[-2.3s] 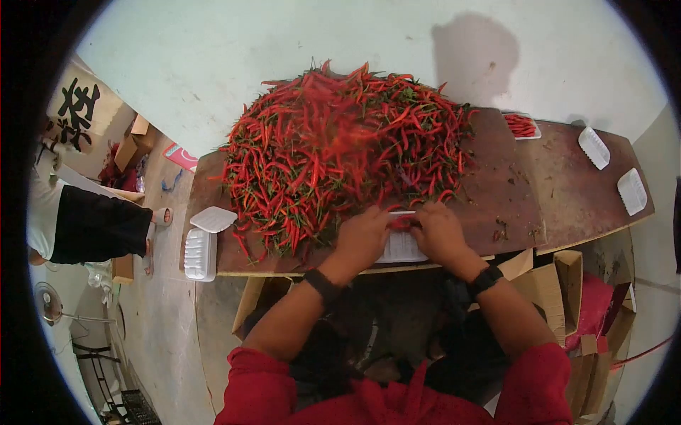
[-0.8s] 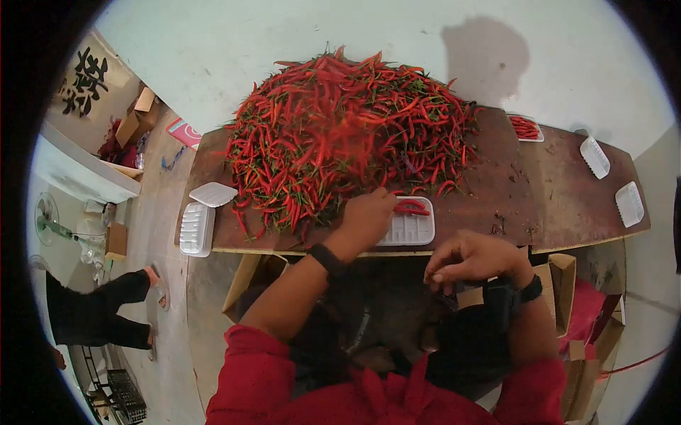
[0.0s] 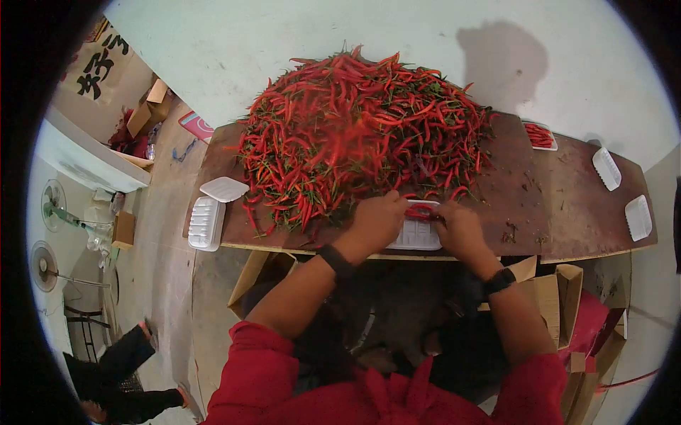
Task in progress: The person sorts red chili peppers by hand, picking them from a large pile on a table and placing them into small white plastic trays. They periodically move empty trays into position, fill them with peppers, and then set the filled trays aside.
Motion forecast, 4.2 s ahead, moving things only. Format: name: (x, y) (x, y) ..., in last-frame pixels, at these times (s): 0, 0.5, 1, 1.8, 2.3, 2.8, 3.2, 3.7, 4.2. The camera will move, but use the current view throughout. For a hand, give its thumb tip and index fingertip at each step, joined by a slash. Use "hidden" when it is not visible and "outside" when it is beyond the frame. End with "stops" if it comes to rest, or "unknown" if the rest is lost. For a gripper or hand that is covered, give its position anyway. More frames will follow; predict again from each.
slender red chili pepper: hidden hidden hidden (395, 239) (392, 251) (392, 248) (392, 234) (402, 225) (408, 219)
left hand: (402, 218)/(402, 209) (386, 190)/(387, 175) (373, 188)/(373, 176) (385, 257)/(385, 242) (390, 258)/(385, 248) (381, 236)/(381, 229) (381, 224)/(379, 222) (390, 225)/(388, 220) (388, 220)/(389, 214)
right hand: (438, 223)/(435, 215) (438, 218)/(437, 210) (430, 224)/(430, 216) (402, 230)/(402, 230) (399, 254)/(401, 246) (397, 260)/(399, 248) (409, 252)/(412, 243) (415, 233)/(415, 224) (426, 227)/(427, 213)

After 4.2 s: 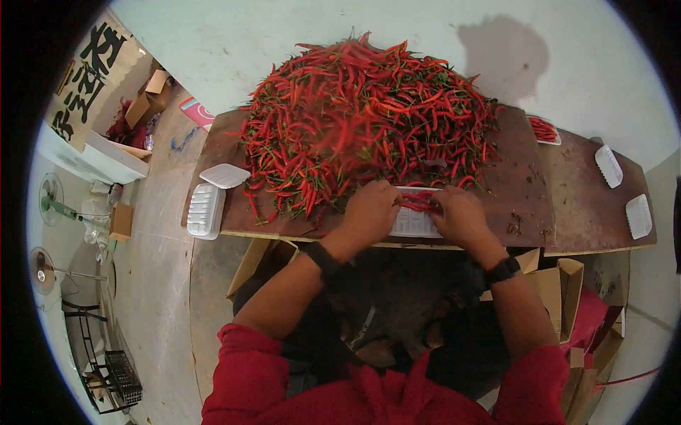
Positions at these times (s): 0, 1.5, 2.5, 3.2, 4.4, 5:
left hand: (396, 207)/(396, 201) (399, 204)/(404, 194) (401, 204)/(408, 191) (402, 203)/(407, 191) (374, 167)/(376, 157) (363, 176)/(362, 167)

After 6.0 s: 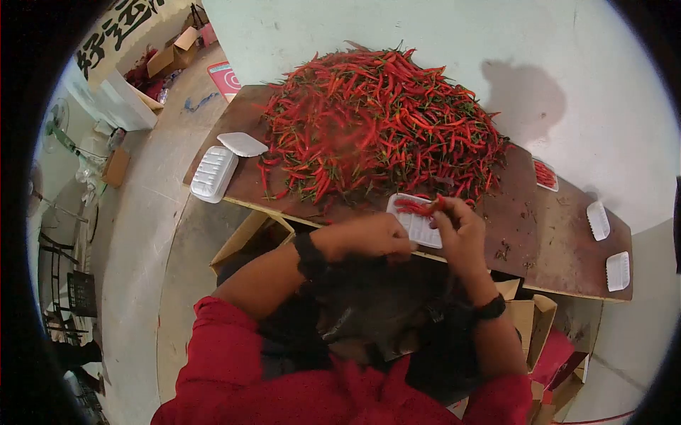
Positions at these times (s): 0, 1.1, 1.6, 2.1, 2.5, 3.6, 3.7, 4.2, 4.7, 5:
left hand: (407, 245)/(401, 246) (413, 214)/(417, 207) (411, 214)/(416, 204) (414, 213)/(418, 202) (415, 212)/(418, 203) (400, 201)/(403, 195) (407, 210)/(410, 205) (406, 216)/(408, 210) (414, 212)/(417, 202) (417, 208)/(417, 203)
right hand: (434, 216)/(434, 205) (430, 224)/(434, 217) (431, 222)/(436, 214) (432, 220)/(438, 210) (434, 219)/(437, 211) (434, 224)/(438, 216) (433, 226)/(438, 219) (432, 230)/(437, 224) (433, 225)/(440, 217) (435, 224)/(441, 214)

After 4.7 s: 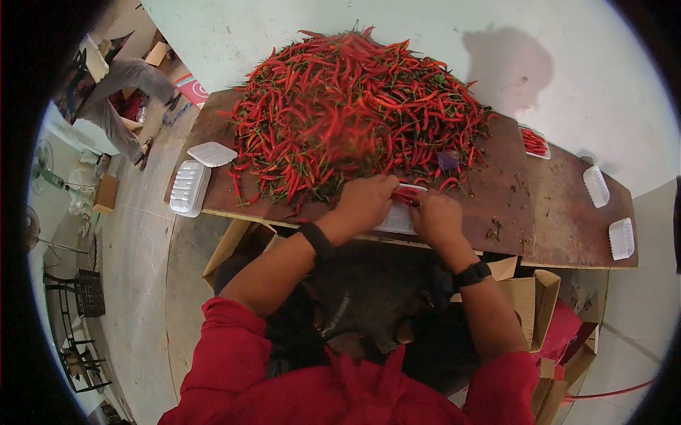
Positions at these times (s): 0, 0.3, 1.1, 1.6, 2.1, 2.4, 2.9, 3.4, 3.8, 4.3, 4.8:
slender red chili pepper: hidden hidden hidden hidden hidden hidden (356, 204) (370, 223) (381, 222) (388, 215) (399, 203)
left hand: (390, 200)/(392, 189) (392, 196)/(391, 190) (378, 183)/(379, 178) (353, 170)/(352, 164) (351, 168)/(351, 167) (332, 172)/(330, 166) (347, 206)/(345, 205) (359, 216)/(358, 215) (353, 240)/(344, 231) (384, 223)/(387, 214) (380, 205)/(380, 198)
right hand: (413, 210)/(419, 202) (414, 210)/(420, 198) (407, 204)/(412, 194) (408, 206)/(413, 194) (409, 205)/(416, 192) (410, 204)/(417, 190) (361, 223)/(362, 205) (373, 229)/(373, 224) (385, 230)/(384, 224) (393, 223)/(396, 220) (416, 205)/(419, 195)

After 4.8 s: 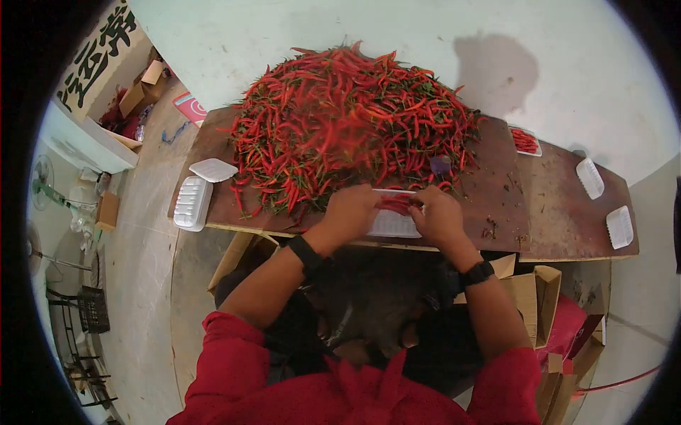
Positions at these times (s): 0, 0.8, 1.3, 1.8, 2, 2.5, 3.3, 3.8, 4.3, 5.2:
small curved red chili pepper: hidden hidden hidden hidden hidden hidden hidden (346, 229) (355, 226) (372, 220)
left hand: (376, 211)/(376, 205) (373, 210)/(372, 202) (375, 212)/(375, 199) (316, 186)/(313, 180) (322, 214)/(322, 208) (314, 209)/(311, 203) (305, 234)/(305, 230) (343, 238)/(349, 216) (355, 240)/(364, 207) (361, 235)/(359, 228)
right hand: (411, 209)/(413, 199) (406, 214)/(412, 200) (406, 213)/(412, 198) (404, 209)/(411, 202) (393, 216)/(400, 209) (385, 228)/(391, 220) (355, 233)/(356, 245) (354, 242)/(352, 237) (364, 233)/(360, 235) (371, 228)/(370, 234)

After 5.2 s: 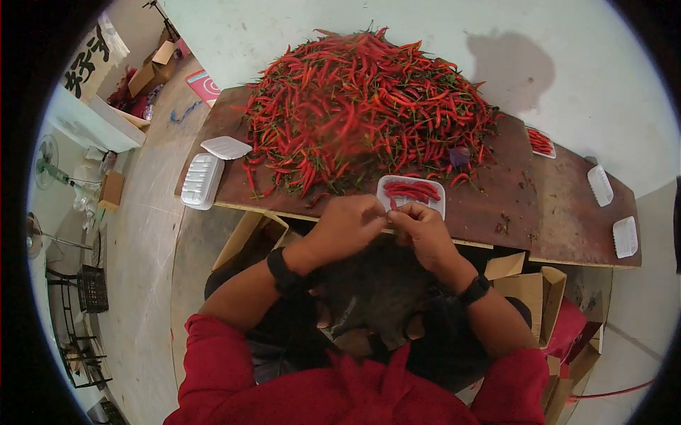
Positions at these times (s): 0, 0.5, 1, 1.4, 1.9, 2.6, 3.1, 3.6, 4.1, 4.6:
small curved red chili pepper: (393, 205) (390, 211) (389, 209) (387, 210) (406, 196) (414, 195) (417, 196) (417, 196) (419, 196) (406, 195)
left hand: (381, 220)/(379, 213) (374, 223)/(373, 221) (376, 224)/(372, 219) (383, 228)/(376, 223) (384, 205)/(377, 199) (398, 201)/(392, 195) (403, 201)/(398, 193) (408, 200)/(404, 192) (407, 202)/(403, 194) (367, 168)/(356, 165)
right hand: (391, 214)/(390, 220) (389, 219)/(387, 222) (391, 216)/(384, 222) (393, 216)/(391, 217) (427, 204)/(430, 196) (428, 205)/(431, 197) (427, 205)/(430, 198) (427, 204)/(431, 192) (427, 205)/(430, 194) (426, 199)/(429, 192)

